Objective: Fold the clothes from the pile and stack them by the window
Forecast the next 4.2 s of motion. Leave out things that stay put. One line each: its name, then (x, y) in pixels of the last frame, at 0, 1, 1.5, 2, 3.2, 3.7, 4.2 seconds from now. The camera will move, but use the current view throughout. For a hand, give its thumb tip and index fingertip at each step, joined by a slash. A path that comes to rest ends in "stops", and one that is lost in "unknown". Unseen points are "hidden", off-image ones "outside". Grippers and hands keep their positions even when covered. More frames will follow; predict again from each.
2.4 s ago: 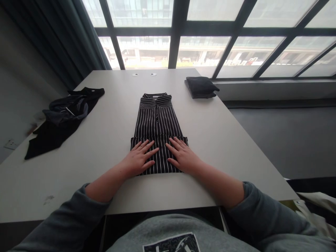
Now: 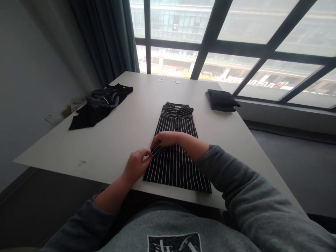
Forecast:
left hand: (149, 157)/(151, 157) (148, 153)/(148, 152) (150, 156)/(149, 150) (149, 156)/(150, 156) (155, 153)/(157, 148) (197, 153)/(203, 149) (203, 155)/(200, 153)
right hand: (159, 146)/(150, 149) (159, 141)/(155, 142) (156, 145)/(152, 145) (156, 145)/(156, 144) (210, 146)/(209, 144) (203, 165)/(203, 166) (207, 163)/(204, 158)

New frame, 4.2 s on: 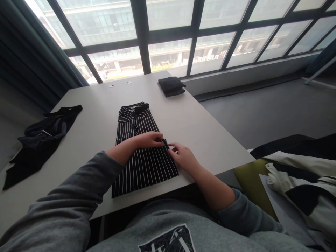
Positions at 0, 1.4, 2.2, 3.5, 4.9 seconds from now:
black and white striped dress: (139, 148) (139, 142) (142, 145) (146, 151) (143, 145)
left hand: (164, 145)/(162, 144) (162, 142)/(162, 141) (136, 149)/(135, 138) (124, 115)/(123, 111) (121, 108)/(117, 105)
right hand: (169, 151)/(167, 147) (174, 169)/(174, 169) (158, 155)/(155, 140) (145, 110)/(144, 107) (141, 101)/(141, 93)

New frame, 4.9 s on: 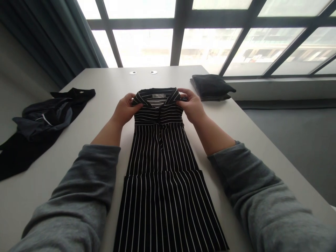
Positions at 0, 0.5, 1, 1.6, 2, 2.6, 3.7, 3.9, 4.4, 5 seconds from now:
black and white striped dress: (164, 165) (164, 176) (164, 181) (165, 183) (165, 182) (165, 182) (165, 180) (165, 180) (164, 181) (169, 212)
left hand: (144, 105)/(140, 101) (139, 125)/(140, 120) (136, 154)/(145, 150) (142, 146)/(150, 142) (158, 146)/(159, 132) (161, 154)/(165, 137) (140, 132)/(136, 129) (139, 133)/(135, 122) (135, 132)/(131, 119) (122, 182)/(123, 178)
right hand: (174, 102)/(176, 90) (183, 119)/(177, 115) (190, 149)/(178, 149) (188, 144)/(176, 143) (169, 142)/(168, 128) (166, 153)/(161, 134) (177, 138)/(179, 127) (178, 137)/(184, 121) (183, 137)/(180, 125) (204, 173)/(207, 152)

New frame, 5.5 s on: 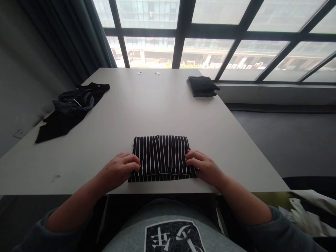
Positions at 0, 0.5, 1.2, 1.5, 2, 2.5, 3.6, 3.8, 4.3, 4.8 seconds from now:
black and white striped dress: (161, 158) (162, 160) (161, 159) (161, 159) (161, 159) (162, 159) (167, 137) (168, 124) (192, 45) hidden
left hand: (130, 166)/(136, 173) (133, 171)/(140, 176) (162, 165)/(164, 150) (151, 162)/(148, 147) (138, 160)/(132, 145) (141, 157)/(134, 141) (128, 159)/(127, 148) (128, 159)/(127, 149) (128, 161)/(129, 150) (126, 162)/(129, 147)
right hand: (196, 165)/(186, 168) (194, 166)/(185, 172) (167, 161)/(168, 145) (171, 160)/(176, 146) (184, 156)/(192, 145) (183, 157)/(184, 146) (183, 121)/(168, 114) (181, 109)/(166, 104) (202, 46)/(202, 36) unknown

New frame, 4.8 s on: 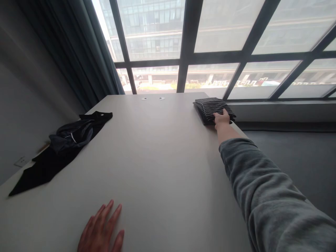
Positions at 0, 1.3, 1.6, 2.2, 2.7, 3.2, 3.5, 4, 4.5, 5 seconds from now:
navy polo shirt with white trim: (71, 136) (71, 136) (71, 136) (71, 136) (71, 136) (71, 136) (71, 136) (71, 136) (71, 138) (116, 159)
left hand: (116, 231)/(121, 207) (156, 174)/(156, 159) (156, 176)/(156, 161) (153, 180)/(155, 165) (153, 180)/(156, 166) (141, 169)/(143, 158) (109, 152)/(107, 145) (82, 145)/(70, 141) (68, 142)/(68, 141) (129, 153)/(127, 150)

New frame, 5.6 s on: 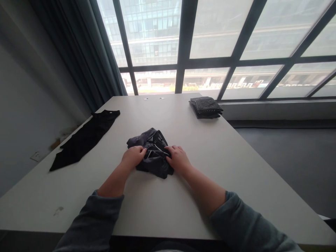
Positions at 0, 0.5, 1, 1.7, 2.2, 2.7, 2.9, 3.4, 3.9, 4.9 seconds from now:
navy polo shirt with white trim: (152, 153) (157, 151) (159, 156) (156, 171) (155, 176) (155, 169) (154, 174) (156, 173) (155, 168) (158, 159)
left hand: (144, 149)/(142, 153) (140, 149)/(136, 143) (138, 148)/(137, 150) (147, 151)/(146, 159) (147, 156)/(144, 149) (142, 145)/(143, 144) (147, 154)/(148, 154) (146, 155)/(148, 145) (139, 144)/(138, 142) (144, 153)/(135, 153)
right hand: (167, 156)/(164, 149) (175, 149)/(171, 142) (178, 146)/(175, 142) (175, 150)/(171, 144) (169, 152)/(169, 150) (173, 147)/(168, 146) (174, 153)/(170, 155) (175, 151)/(173, 150) (177, 154)/(175, 153) (174, 161)/(177, 155)

